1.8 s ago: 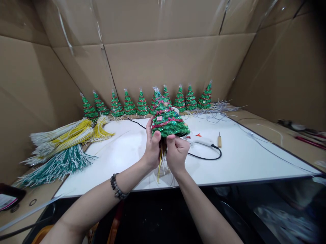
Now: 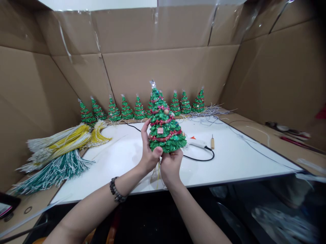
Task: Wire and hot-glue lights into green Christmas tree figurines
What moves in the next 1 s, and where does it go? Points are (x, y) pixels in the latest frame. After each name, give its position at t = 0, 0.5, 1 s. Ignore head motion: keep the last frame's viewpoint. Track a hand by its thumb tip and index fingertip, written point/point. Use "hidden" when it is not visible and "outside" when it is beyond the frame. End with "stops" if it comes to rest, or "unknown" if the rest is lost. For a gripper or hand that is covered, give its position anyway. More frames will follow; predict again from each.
left hand: (159, 150)/(149, 121) (161, 152)/(150, 121) (165, 155)/(154, 122)
right hand: (158, 145)/(156, 142) (157, 148)/(156, 145) (159, 145)/(166, 133)

